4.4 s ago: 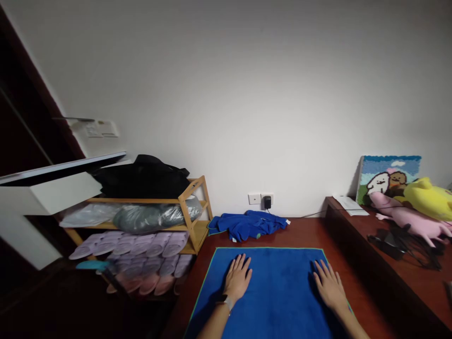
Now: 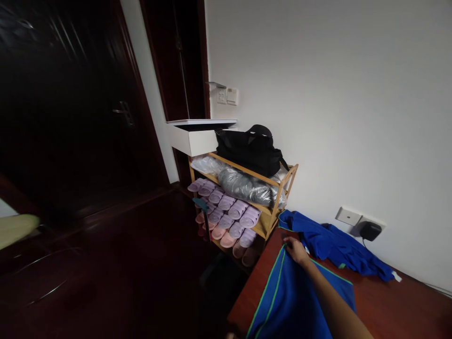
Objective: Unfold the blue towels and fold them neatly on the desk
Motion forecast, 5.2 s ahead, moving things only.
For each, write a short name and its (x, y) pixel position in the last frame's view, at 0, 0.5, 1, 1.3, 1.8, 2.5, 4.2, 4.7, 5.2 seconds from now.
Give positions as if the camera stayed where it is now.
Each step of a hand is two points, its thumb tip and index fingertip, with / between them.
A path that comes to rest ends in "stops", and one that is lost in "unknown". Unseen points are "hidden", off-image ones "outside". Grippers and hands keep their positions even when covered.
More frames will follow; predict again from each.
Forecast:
blue towel with green trim: (300, 306) (299, 300) outside outside hidden hidden outside outside outside
right hand: (288, 248)/(283, 242) (300, 251)/(294, 248) (409, 309)/(391, 297) outside unknown

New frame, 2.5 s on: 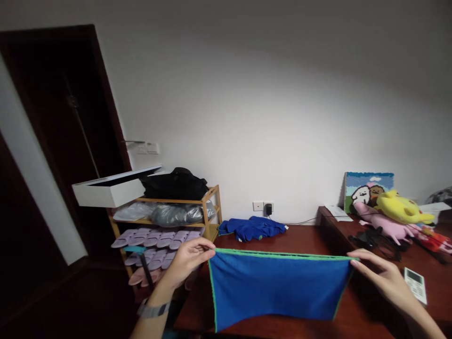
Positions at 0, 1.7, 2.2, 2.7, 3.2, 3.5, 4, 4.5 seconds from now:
blue towel with green trim: (278, 286) (267, 283) (272, 282) (268, 291) (269, 286) stops
left hand: (216, 250)/(214, 248) (248, 279)/(249, 267) (255, 281)/(257, 270) (250, 306)/(249, 290) (285, 266)/(286, 256) (270, 262)/(269, 253) (256, 253)/(257, 246) (280, 263)/(280, 252)
right hand: (351, 263)/(346, 256) (289, 279)/(294, 269) (290, 271)/(296, 262) (285, 265)/(289, 257) (286, 266)/(288, 256) (286, 264)/(290, 255) stops

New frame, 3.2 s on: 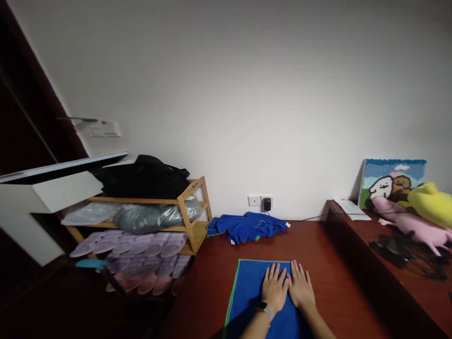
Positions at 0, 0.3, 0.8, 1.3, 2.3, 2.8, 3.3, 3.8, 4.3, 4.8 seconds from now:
left hand: (288, 281)/(288, 267) (268, 273)/(268, 261) (252, 261)/(252, 251) (281, 276)/(281, 261) (254, 268)/(253, 255) (275, 274)/(274, 260) (259, 301)/(256, 281) (275, 316)/(275, 292) (251, 315)/(246, 293) (243, 321)/(242, 298)
right hand: (288, 277)/(290, 263) (288, 275)/(293, 262) (287, 266)/(291, 255) (287, 270)/(290, 259) (289, 280)/(292, 267) (288, 272)/(291, 260) (289, 291)/(291, 275) (293, 309)/(295, 291) (293, 310)/(296, 291) outside/(298, 318)

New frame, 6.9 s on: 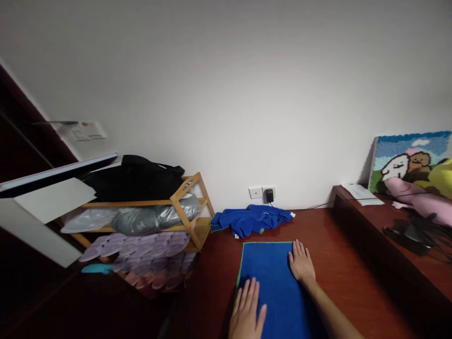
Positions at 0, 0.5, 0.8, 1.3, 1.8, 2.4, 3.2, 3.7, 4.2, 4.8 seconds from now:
left hand: (259, 306)/(257, 282) (270, 259)/(268, 246) (254, 253)/(250, 242) (279, 260)/(276, 245) (259, 256)/(253, 243) unknown

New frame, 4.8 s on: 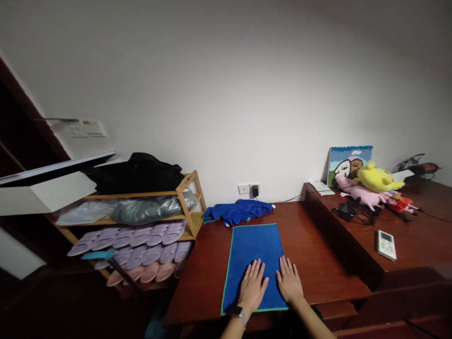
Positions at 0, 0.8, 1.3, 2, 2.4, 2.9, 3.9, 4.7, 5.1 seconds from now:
left hand: (267, 279)/(265, 263) (236, 293)/(233, 275) (236, 293)/(233, 275) (227, 283)/(229, 275) (226, 281)/(228, 273) (235, 263)/(235, 259) (245, 234)/(242, 227) (256, 232)/(255, 224) (253, 238)/(251, 228)
right hand: (277, 271)/(280, 259) (278, 288)/(281, 272) (278, 292)/(281, 274) (278, 262)/(278, 254) (272, 234)/(274, 227) stops

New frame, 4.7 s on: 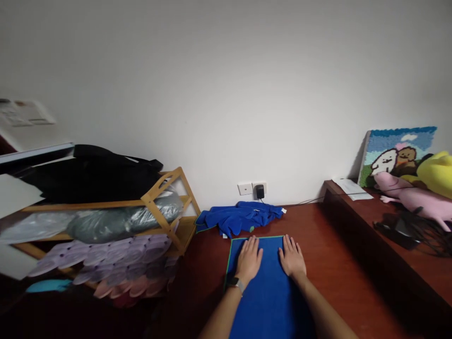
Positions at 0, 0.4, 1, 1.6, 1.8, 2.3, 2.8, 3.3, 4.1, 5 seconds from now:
left hand: (262, 249)/(259, 235) (257, 257)/(255, 240) (263, 255)/(262, 242) (245, 282)/(241, 262) (245, 281)/(241, 262) (250, 276)/(246, 258) (269, 290)/(265, 269) (249, 288)/(242, 268) (262, 324)/(259, 296) outside/(263, 308)
right hand: (280, 247)/(284, 235) (279, 247)/(284, 236) (279, 248)/(284, 236) (281, 247)/(284, 236) (285, 254)/(285, 242) (283, 278)/(287, 261) (284, 280)/(286, 262) (282, 276)/(287, 259) (289, 301)/(291, 278) outside/(298, 308)

